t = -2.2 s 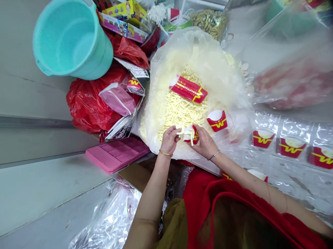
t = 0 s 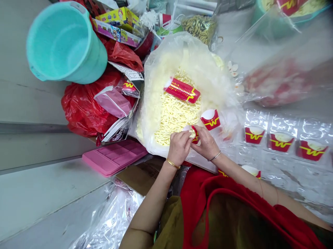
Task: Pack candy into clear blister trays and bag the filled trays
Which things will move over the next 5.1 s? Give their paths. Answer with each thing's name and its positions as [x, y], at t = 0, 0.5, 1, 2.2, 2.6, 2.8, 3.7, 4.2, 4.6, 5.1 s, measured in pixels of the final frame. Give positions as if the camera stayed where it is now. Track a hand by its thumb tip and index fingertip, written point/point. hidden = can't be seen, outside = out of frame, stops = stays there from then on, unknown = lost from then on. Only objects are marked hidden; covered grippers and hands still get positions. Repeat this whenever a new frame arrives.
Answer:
red paper fry carton: [194, 134] [221, 149] [289, 181] [280, 183] stops
red paper fry carton: [210, 120] [210, 120] [210, 120] [210, 120] [210, 120] [206, 122] [201, 136] [192, 134] stops
left hand: [193, 140]/[194, 135] [227, 159]/[229, 153] [288, 189]/[285, 188] [262, 187]/[272, 179] [205, 117]/[204, 116] [202, 126]/[201, 126] [169, 129]/[167, 128] [190, 134]/[189, 132] [186, 130]/[186, 130] [187, 129]/[189, 126]
right hand: [191, 141]/[193, 126] [223, 155]/[222, 141] [289, 201]/[290, 203] [280, 184]/[281, 194] [222, 152]/[220, 140] [202, 133]/[217, 114] [196, 145]/[201, 127] [189, 140]/[191, 123] [192, 139]/[196, 123] [190, 141]/[193, 125]

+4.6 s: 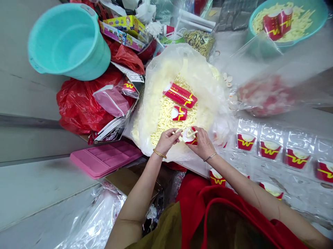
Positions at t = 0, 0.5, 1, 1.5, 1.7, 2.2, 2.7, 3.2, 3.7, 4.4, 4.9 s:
left hand: [182, 133]/[183, 133] [183, 131]/[185, 129] [185, 132]/[183, 132] [196, 144]/[196, 139] [178, 135]/[176, 134] [172, 132]/[169, 135] [186, 138]/[187, 138] [171, 133]/[174, 128] [173, 128]/[172, 129] [183, 134]/[186, 134] [168, 121]/[167, 121]

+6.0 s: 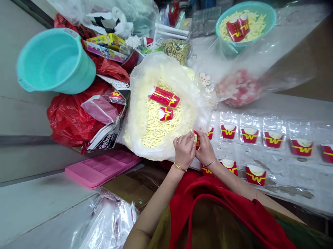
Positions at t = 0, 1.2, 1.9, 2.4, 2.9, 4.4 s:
red paper fry carton: [196, 140] [286, 179] [278, 175] [276, 172] [281, 182] [281, 182]
red paper fry carton: [165, 114] [165, 114] [165, 114] [165, 114] [165, 114] [183, 133]
left hand: [196, 143]/[197, 138] [289, 182]/[286, 181] [254, 177]/[262, 175] [252, 179]/[264, 179] [207, 155]/[210, 148] [162, 120]/[162, 121]
right hand: [194, 144]/[195, 132] [286, 185]/[292, 180] [282, 181]/[284, 177] [276, 178]/[281, 176] [271, 178]/[276, 168] [177, 137]/[182, 121]

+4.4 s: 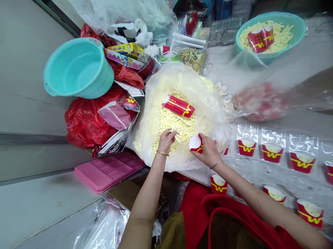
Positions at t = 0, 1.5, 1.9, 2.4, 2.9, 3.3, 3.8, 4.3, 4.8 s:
left hand: [176, 131]/[176, 131] [185, 141]/[183, 139] [189, 145]/[186, 139] [200, 152]/[202, 150] [177, 135]/[176, 138] [180, 135]/[179, 136] [192, 144]/[192, 148] [175, 128]/[175, 126] [177, 132]/[174, 132]
right hand: [192, 150]/[198, 134] [195, 153]/[201, 137] [196, 154]/[202, 138] [198, 154]/[198, 140] [195, 153]/[199, 137] [186, 149]/[191, 134] [191, 151]/[192, 137] [192, 149]/[197, 134] [190, 148]/[195, 133]

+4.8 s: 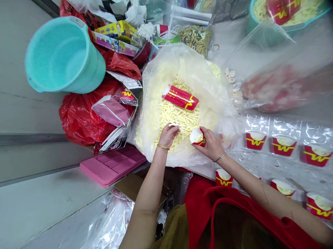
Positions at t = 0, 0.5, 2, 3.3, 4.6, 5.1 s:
red paper fry carton: [198, 136] [198, 135] [197, 136] [309, 178] hidden hidden
left hand: [179, 128]/[176, 127] [196, 136]/[192, 137] [188, 131]/[184, 125] [311, 192]/[308, 193] outside [178, 96]/[169, 91]
right hand: [194, 144]/[199, 128] [193, 141]/[198, 126] [192, 143]/[199, 127] [306, 187]/[311, 173] unknown

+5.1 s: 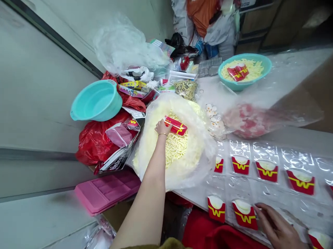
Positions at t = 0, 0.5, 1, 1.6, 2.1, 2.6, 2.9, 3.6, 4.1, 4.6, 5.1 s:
red paper fry carton: hidden hidden hidden hidden [171, 150] [178, 160] [176, 157] [174, 159] [174, 157] [173, 158] [176, 157]
stack of red fry cartons: [176, 127] [180, 136] [183, 139] stops
left hand: [172, 125]/[166, 121] [171, 139]/[172, 138] [150, 141]/[145, 133] [165, 141]/[164, 143] [166, 149]/[165, 152] [159, 151]/[159, 149] [159, 150]/[159, 149] [168, 155]/[167, 155] [165, 155]/[164, 155] [168, 155]/[168, 154] [175, 157]/[176, 157]
right hand: [258, 217]/[256, 207] [178, 155]/[179, 138] [174, 148]/[173, 134] [175, 148]/[173, 135] [173, 155]/[171, 137] [177, 166]/[178, 152] [173, 164]/[176, 148] [173, 163]/[172, 149] [175, 162]/[174, 148] [174, 163]/[171, 149] [176, 163]/[174, 150]

